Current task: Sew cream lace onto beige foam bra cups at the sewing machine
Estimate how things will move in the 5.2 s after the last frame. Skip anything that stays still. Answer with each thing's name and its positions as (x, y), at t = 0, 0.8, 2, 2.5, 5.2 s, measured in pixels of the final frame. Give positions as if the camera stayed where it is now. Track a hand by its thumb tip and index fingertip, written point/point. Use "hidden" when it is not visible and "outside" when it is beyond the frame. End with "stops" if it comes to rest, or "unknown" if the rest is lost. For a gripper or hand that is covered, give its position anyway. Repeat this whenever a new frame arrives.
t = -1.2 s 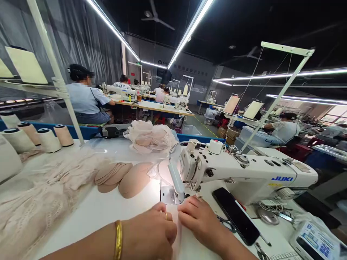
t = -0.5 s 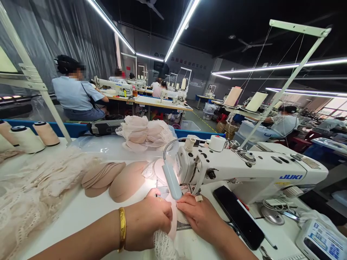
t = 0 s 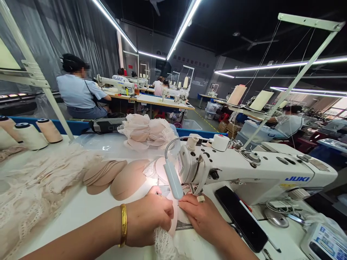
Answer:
beige foam bra cup with cream lace: (170, 222) (172, 215) (175, 201) (169, 201) (161, 182)
left hand: (159, 235)/(163, 240) (154, 214)/(155, 221) (166, 214)/(166, 217) (164, 235)/(169, 219) unknown
right hand: (189, 208)/(178, 209) (184, 223)/(177, 232) (192, 200)/(184, 198) (187, 212)/(178, 213) (187, 209)/(176, 208)

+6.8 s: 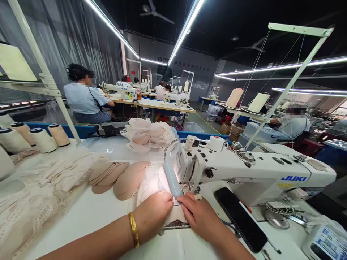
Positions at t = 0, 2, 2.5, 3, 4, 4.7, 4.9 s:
cream lace piece: hidden (34, 182) outside (118, 247) (125, 236) outside outside
left hand: (165, 212)/(170, 212) (48, 173)/(42, 168) outside (134, 241)/(144, 219) (77, 213)/(96, 193) (134, 239)/(123, 249) (135, 234)/(117, 253)

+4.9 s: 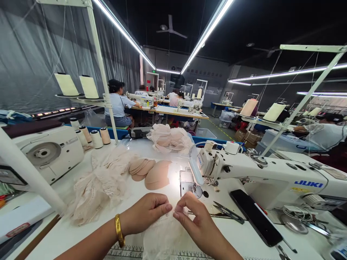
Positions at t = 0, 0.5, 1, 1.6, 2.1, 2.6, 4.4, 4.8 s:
cream lace piece: (164, 235) (168, 205) (171, 204) (180, 199) (187, 196) (185, 191) (185, 181) (183, 177)
beige foam bra cup: (158, 175) (161, 175) (167, 192) (174, 195) (185, 202) (187, 203) hidden hidden
left hand: (173, 203)/(160, 215) (165, 168)/(168, 163) (172, 178)/(168, 184) (170, 193)/(169, 193) (178, 201)/(181, 208) (181, 196)/(182, 202) (187, 189)/(191, 191) unknown
right hand: (174, 211)/(176, 214) (182, 195)/(185, 207) (190, 185)/(184, 196) (194, 201)/(185, 197) (191, 201)/(185, 206) (202, 200)/(192, 200) (203, 200)/(194, 196) (198, 197)/(194, 197)

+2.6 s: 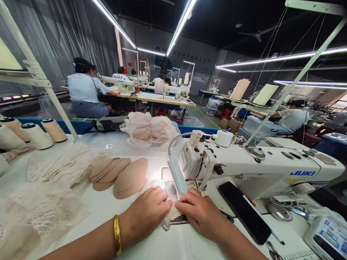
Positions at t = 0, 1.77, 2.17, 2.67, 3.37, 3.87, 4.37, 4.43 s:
cream lace piece: (165, 199) (167, 184) (162, 182) (148, 225) outside outside (134, 243) (138, 233)
beige foam bra cup: (170, 210) hidden hidden (142, 235) outside outside outside outside
left hand: (161, 206)/(161, 214) (169, 194)/(174, 196) unknown
right hand: (187, 207)/(175, 208) (188, 204)/(178, 201) (181, 206)/(176, 205) (164, 228)/(165, 210) outside/(166, 216) outside/(170, 214) outside/(176, 213) outside/(175, 218)

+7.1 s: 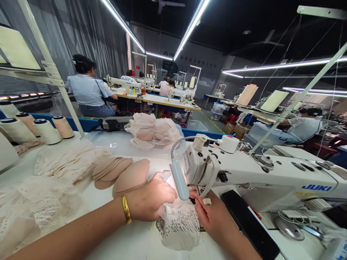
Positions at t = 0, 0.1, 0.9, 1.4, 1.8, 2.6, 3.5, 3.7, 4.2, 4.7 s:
cream lace piece: (179, 224) (179, 224) (166, 185) (167, 183) (169, 185) (167, 180) (167, 181) (167, 181) (167, 180) (159, 181)
beige foam bra cup: (172, 195) (172, 195) (172, 199) (174, 205) (173, 207) (173, 201) (172, 198) stops
left hand: (158, 206)/(162, 209) (159, 206)/(163, 209) (165, 234)/(166, 212) (173, 234)/(173, 218) (162, 212)/(168, 219) (164, 201)/(169, 207) (160, 200)/(166, 208) (161, 201)/(166, 208) (162, 200)/(168, 207) (171, 217)/(165, 220)
right hand: (198, 200)/(191, 203) (197, 199)/(194, 209) (191, 206)/(186, 213) (194, 209)/(188, 212) (202, 218)/(204, 228) (187, 207)/(180, 194) (195, 200)/(193, 206) (196, 200)/(191, 198) (197, 201)/(193, 201) (189, 213)/(185, 218)

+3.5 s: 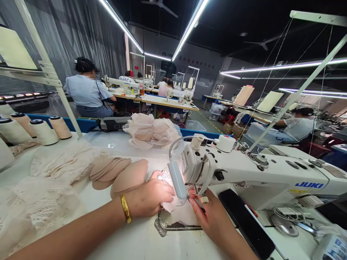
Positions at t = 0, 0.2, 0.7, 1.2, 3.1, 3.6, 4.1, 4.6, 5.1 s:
cream lace piece: (165, 181) (165, 181) (165, 179) (157, 181) (148, 183) stops
beige foam bra cup: (170, 197) (170, 197) (169, 197) (168, 195) (162, 188) stops
cream lace piece: hidden hidden hidden hidden (23, 225) outside outside outside outside
left hand: (159, 200)/(165, 207) (160, 201)/(165, 208) (161, 200)/(167, 207) (169, 216)/(163, 220) outside/(51, 216) (114, 236)/(122, 238) outside outside outside
right hand: (193, 199)/(191, 205) (194, 199)/(189, 198) (195, 200)/(191, 200) (187, 213)/(183, 218) unknown

